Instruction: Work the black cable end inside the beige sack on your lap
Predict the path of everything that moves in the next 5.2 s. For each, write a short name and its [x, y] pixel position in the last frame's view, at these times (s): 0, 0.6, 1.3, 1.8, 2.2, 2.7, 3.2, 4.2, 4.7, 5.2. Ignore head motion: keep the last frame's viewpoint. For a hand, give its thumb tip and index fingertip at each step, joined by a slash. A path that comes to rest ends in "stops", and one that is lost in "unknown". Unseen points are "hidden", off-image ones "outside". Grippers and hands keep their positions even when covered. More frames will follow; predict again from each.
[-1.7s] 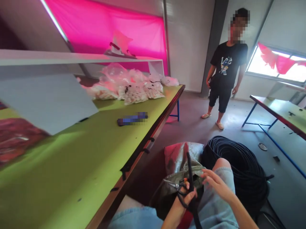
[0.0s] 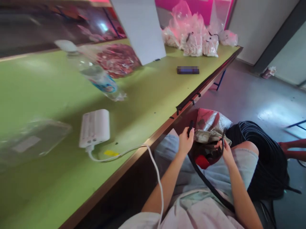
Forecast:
black-handled scissors: [223, 142] [221, 145] [225, 142] [225, 146] [221, 142] [224, 125] [246, 113] [235, 120] [221, 152] [219, 151]
thick black cable: [203, 177] [202, 180] [200, 164] [199, 170] [198, 175] [201, 171] [198, 173] [195, 179] [197, 184] [197, 182]
beige woven sack: [210, 132] [209, 137] [212, 135] [209, 135] [210, 138] [208, 136] [215, 135] stops
left hand: [191, 128]/[192, 129] [196, 142]/[196, 135] [199, 111]/[198, 113] unknown
right hand: [219, 141]/[218, 138] [218, 142]/[217, 142] [221, 141]/[225, 138] [224, 145]/[227, 141] [218, 140]/[219, 136] [224, 128]/[224, 124] [247, 115]/[248, 110] [235, 123]/[236, 117] [218, 149]/[219, 147] [214, 149]/[214, 149]

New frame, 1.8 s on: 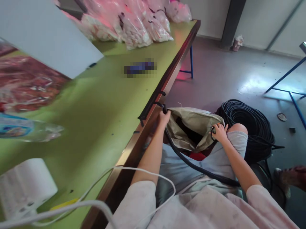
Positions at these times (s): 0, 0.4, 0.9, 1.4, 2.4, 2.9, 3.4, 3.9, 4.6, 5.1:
black-handled scissors: [213, 131] [207, 131] [206, 112] [220, 94] [212, 105] [208, 140] [207, 140] [206, 140] stops
thick black cable: [194, 164] [194, 169] [196, 164] [190, 172] [186, 180] [195, 179] [194, 176] [195, 176] [194, 175] [195, 174]
right hand: [212, 131]/[213, 126] [203, 129]/[204, 125] [207, 115]/[206, 111] [222, 96]/[221, 90] [212, 108]/[212, 101] [204, 139]/[206, 136] [201, 140]/[202, 139] [201, 140]/[203, 140] [201, 140]/[206, 138] [201, 140]/[206, 137]

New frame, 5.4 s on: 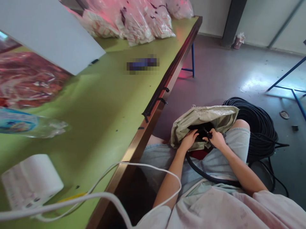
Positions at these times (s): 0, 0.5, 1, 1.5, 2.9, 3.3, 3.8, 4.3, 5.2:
thick black cable: [198, 170] [194, 176] [193, 179] [192, 178] [203, 171] stops
left hand: [197, 134]/[199, 130] [204, 136]/[202, 135] [207, 136]/[203, 132] [200, 132]/[197, 130] [197, 132]/[198, 131] [198, 134]/[199, 132] [197, 136]/[198, 132] [197, 136]/[198, 132] [195, 134]/[195, 130]
right hand: [204, 137]/[210, 133] [205, 136]/[206, 130] [208, 136]/[203, 127] [202, 136]/[206, 128] [207, 140]/[208, 136] [206, 139]/[207, 137] [204, 141]/[209, 140] stops

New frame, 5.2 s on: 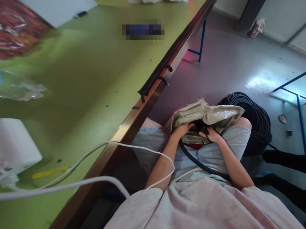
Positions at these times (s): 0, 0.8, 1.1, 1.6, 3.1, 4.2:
black-handled scissors: [204, 130] [216, 126] [213, 125] [206, 130] [204, 127] [204, 127]
thick black cable: [196, 162] [196, 135] [180, 167] [186, 170] [187, 166] [188, 166]
beige woven sack: [205, 119] [197, 109] [201, 113] [199, 114] stops
left hand: [193, 124]/[194, 119] [184, 92]/[183, 90] [197, 118]/[197, 115] [194, 123]/[194, 119] [191, 123]/[192, 119] [194, 125]/[196, 121]
right hand: [200, 134]/[204, 133] [213, 123]/[216, 125] [209, 125]/[212, 127] [201, 130]/[205, 133] stops

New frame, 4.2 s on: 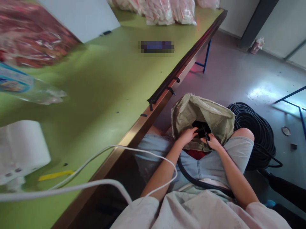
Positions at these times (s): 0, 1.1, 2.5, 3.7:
thick black cable: [189, 177] [189, 174] [184, 169] [186, 170]

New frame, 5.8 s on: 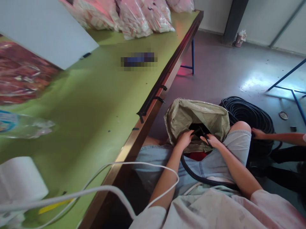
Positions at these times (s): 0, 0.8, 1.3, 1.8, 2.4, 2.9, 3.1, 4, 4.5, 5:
thick black cable: [193, 174] [183, 173] [178, 170] [175, 170] [183, 177] [188, 178] [189, 177] [187, 177] [184, 175] [185, 173]
left hand: [192, 136]/[195, 131] [190, 136]/[192, 133] [189, 136]/[191, 134] [188, 136]/[187, 133] [191, 137]/[192, 135] [193, 137]/[194, 133] [193, 136]/[194, 132] [192, 137]/[194, 133] [190, 135]/[189, 133] [189, 132]/[188, 128]

